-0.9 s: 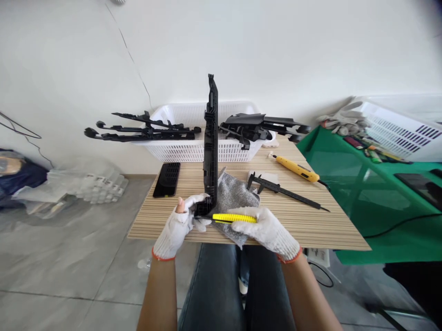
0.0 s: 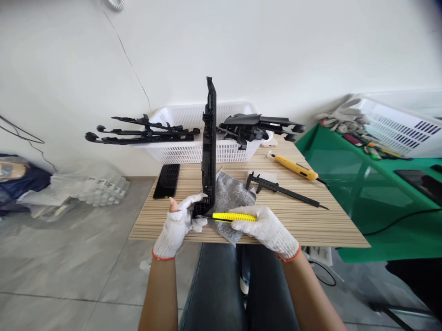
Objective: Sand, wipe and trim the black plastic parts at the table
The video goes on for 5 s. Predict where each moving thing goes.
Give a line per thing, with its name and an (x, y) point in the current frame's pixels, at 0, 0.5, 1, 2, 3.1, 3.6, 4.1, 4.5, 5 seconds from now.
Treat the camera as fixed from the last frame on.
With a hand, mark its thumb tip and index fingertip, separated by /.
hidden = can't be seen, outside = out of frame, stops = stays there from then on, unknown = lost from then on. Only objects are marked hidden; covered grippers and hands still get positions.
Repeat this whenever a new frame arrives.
bright yellow utility knife: (231, 217) (235, 211) (241, 207) (240, 208) (242, 204) (239, 211) (236, 214) (235, 217) (238, 214)
left hand: (173, 193)/(205, 198) (175, 195)/(205, 198) (180, 196)/(204, 197) (188, 196)/(204, 197) (199, 199)/(204, 195) (205, 205)/(205, 195) (211, 212)/(206, 196) (213, 215)/(208, 196) (214, 218)/(210, 197)
right hand: (230, 221)/(226, 212) (231, 220)/(228, 211) (236, 216)/(233, 207) (238, 213)/(234, 207) (238, 212)/(235, 205) (236, 216)/(232, 207) (234, 221)/(231, 210) stops

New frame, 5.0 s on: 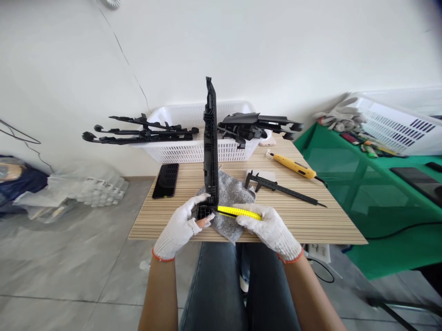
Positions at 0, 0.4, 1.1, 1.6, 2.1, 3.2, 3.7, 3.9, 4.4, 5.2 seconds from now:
bright yellow utility knife: (237, 212) (237, 213) (239, 210) (241, 211) (244, 213) (247, 211) stops
right hand: (234, 220)/(230, 210) (234, 219)/(229, 211) (235, 218)/(230, 208) (237, 218)/(231, 208) (244, 216)/(238, 208) (245, 216)/(238, 211) (247, 211)/(241, 211) (246, 212)/(241, 214) (248, 211)/(246, 215) (246, 214)/(241, 210)

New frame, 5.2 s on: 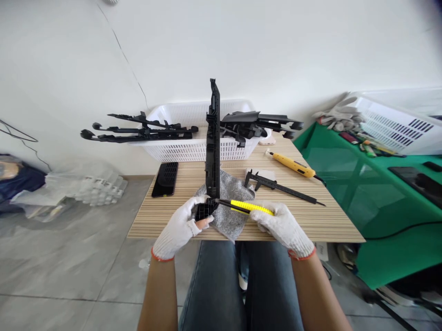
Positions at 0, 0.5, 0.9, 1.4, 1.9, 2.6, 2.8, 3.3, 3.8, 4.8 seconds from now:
bright yellow utility knife: (248, 208) (246, 208) (245, 208) (246, 208) (243, 213) (243, 212) (242, 215) (236, 221) (236, 208) (234, 216)
right hand: (246, 213)/(241, 209) (246, 212)/(239, 208) (245, 213)/(239, 208) (244, 213)/(239, 206) (242, 220)/(237, 210) (242, 217)/(236, 210) (241, 222)/(236, 211) (241, 226)/(234, 212) (244, 213)/(251, 205) (238, 220)/(244, 218)

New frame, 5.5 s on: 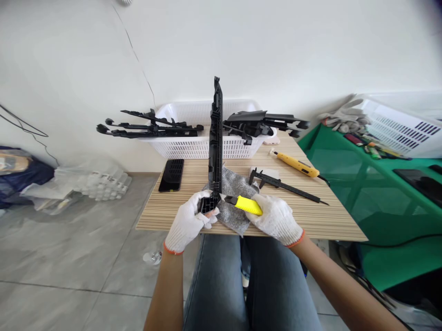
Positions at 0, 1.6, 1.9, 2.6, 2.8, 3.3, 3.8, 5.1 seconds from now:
bright yellow utility knife: (246, 204) outside (372, 222) (246, 207) (248, 205) (240, 213) (297, 196) (250, 198)
right hand: (247, 209)/(253, 208) (398, 209)/(411, 219) unknown

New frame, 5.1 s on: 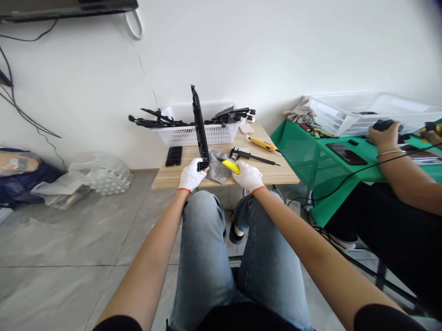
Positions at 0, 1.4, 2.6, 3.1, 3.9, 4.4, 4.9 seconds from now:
long black plastic part: (200, 131) (199, 128) (198, 128) (198, 127) (201, 132) (202, 133) (209, 132)
left hand: (207, 168)/(202, 161) (209, 167)/(203, 160) (208, 167)/(202, 159) (208, 168)/(204, 160) (212, 178)/(208, 166) stops

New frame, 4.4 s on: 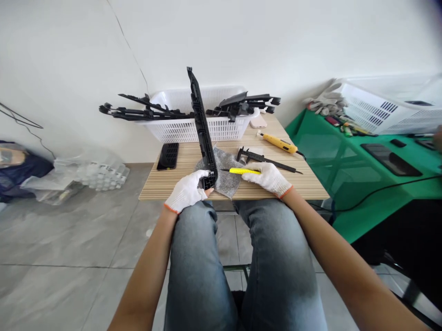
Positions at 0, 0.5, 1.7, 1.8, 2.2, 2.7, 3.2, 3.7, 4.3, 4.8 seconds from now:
long black plastic part: (202, 130) (211, 128) stops

